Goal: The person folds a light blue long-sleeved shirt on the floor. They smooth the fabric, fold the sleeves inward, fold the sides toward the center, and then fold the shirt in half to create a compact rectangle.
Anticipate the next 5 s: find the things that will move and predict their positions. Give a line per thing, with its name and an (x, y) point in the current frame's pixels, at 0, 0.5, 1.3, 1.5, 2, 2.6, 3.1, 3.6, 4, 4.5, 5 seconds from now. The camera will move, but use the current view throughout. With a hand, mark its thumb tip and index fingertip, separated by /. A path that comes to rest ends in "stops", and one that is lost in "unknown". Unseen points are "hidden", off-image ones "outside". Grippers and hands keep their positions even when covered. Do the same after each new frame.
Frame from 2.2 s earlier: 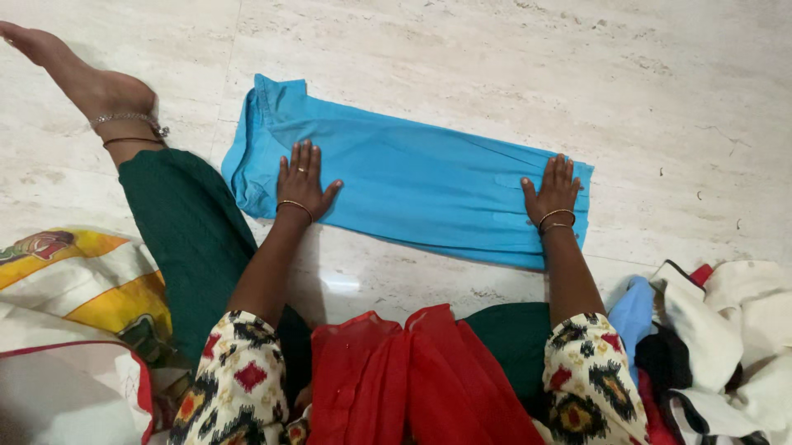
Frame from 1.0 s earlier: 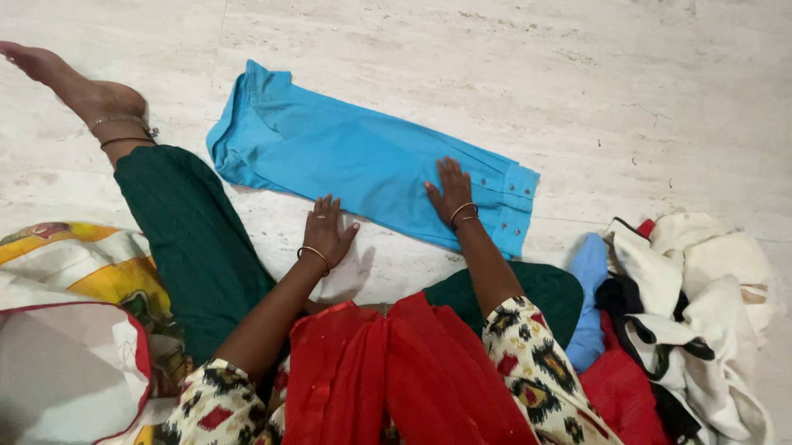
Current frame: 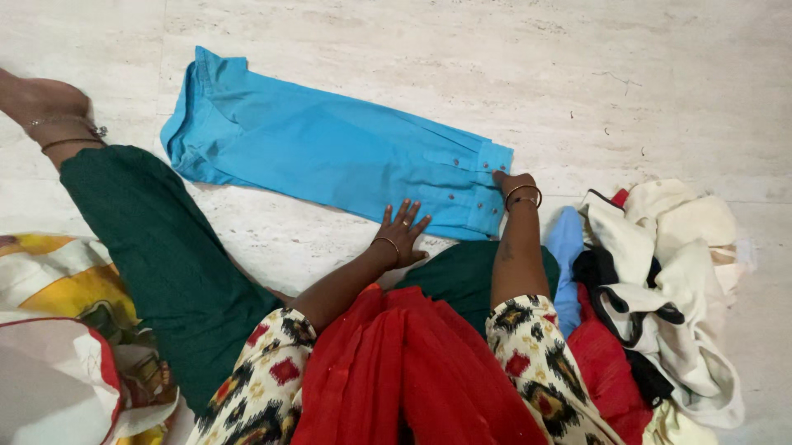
light blue long-sleeved shirt: (337, 151) (336, 145) (335, 150) (333, 148) (327, 150) (290, 158) stops
left hand: (426, 257)/(428, 215) (416, 206)/(412, 187) (342, 172)/(309, 151) (387, 158)/(365, 128) (389, 166)/(372, 137) (370, 150)/(346, 139) (367, 174)/(331, 148) (379, 193)/(349, 159) (377, 190)/(349, 172) (371, 195)/(347, 174) (380, 188)/(344, 162)
right hand: (493, 173)/(513, 187) (426, 211)/(443, 228) (450, 171)/(442, 180) (467, 161)/(460, 162) (473, 139)/(482, 134) (385, 183)/(383, 165) (381, 215)/(373, 201) (420, 206)/(431, 186) (425, 200)/(434, 182) (423, 194)/(431, 188) (423, 209)/(433, 208)

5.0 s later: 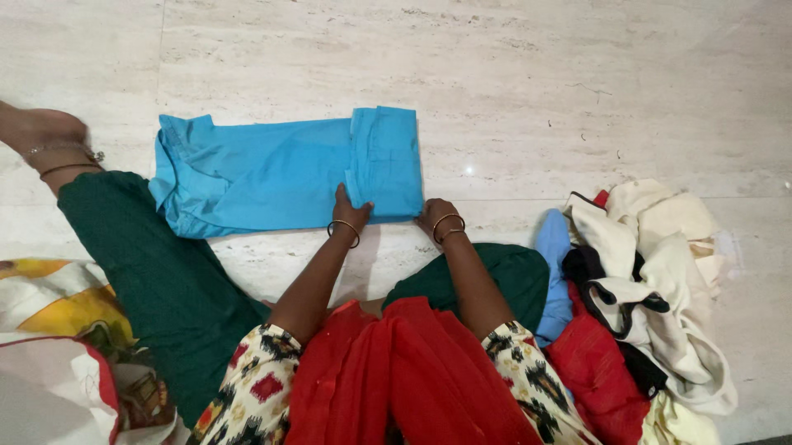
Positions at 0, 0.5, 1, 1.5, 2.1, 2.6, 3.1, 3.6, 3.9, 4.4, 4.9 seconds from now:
light blue long-sleeved shirt: (290, 174) (287, 170) (285, 180) (282, 178) (283, 177) (286, 177) (303, 172) (273, 178) (278, 177) (274, 179) (270, 182)
left hand: (373, 200)/(337, 177) (368, 204)/(335, 186) (373, 200)/(351, 164) (388, 215)/(380, 186) (399, 226)/(391, 193) (395, 225)/(386, 191) (327, 206)/(338, 197) (303, 188)/(310, 179) (326, 195)/(310, 181) (324, 214)/(292, 190) (324, 197)/(302, 180)
right hand: (417, 218)/(427, 217) (420, 221)/(424, 216) (392, 178)/(400, 154) (382, 158)/(384, 140) (354, 115)/(366, 92) (412, 152)/(417, 156) (417, 162)/(421, 156) (321, 177)/(329, 149) (317, 181)/(323, 160) (331, 191)/(340, 165) (330, 176)/(329, 157)

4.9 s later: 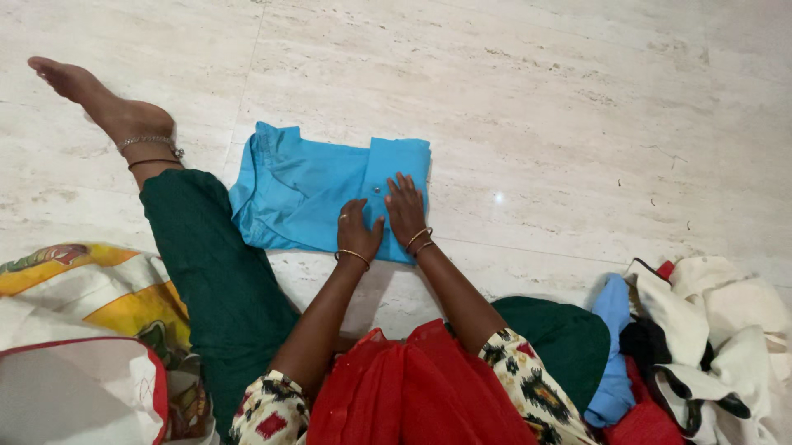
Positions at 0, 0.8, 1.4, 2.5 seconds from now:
light blue long-sleeved shirt: (332, 195) (325, 199) (334, 200) (404, 223)
left hand: (381, 218)/(363, 198) (344, 228)/(340, 199) (350, 232)/(343, 199) (324, 229)/(325, 222)
right hand: (388, 199)/(390, 180) (362, 213)/(366, 186) (423, 196)/(432, 190) (464, 220)/(469, 222)

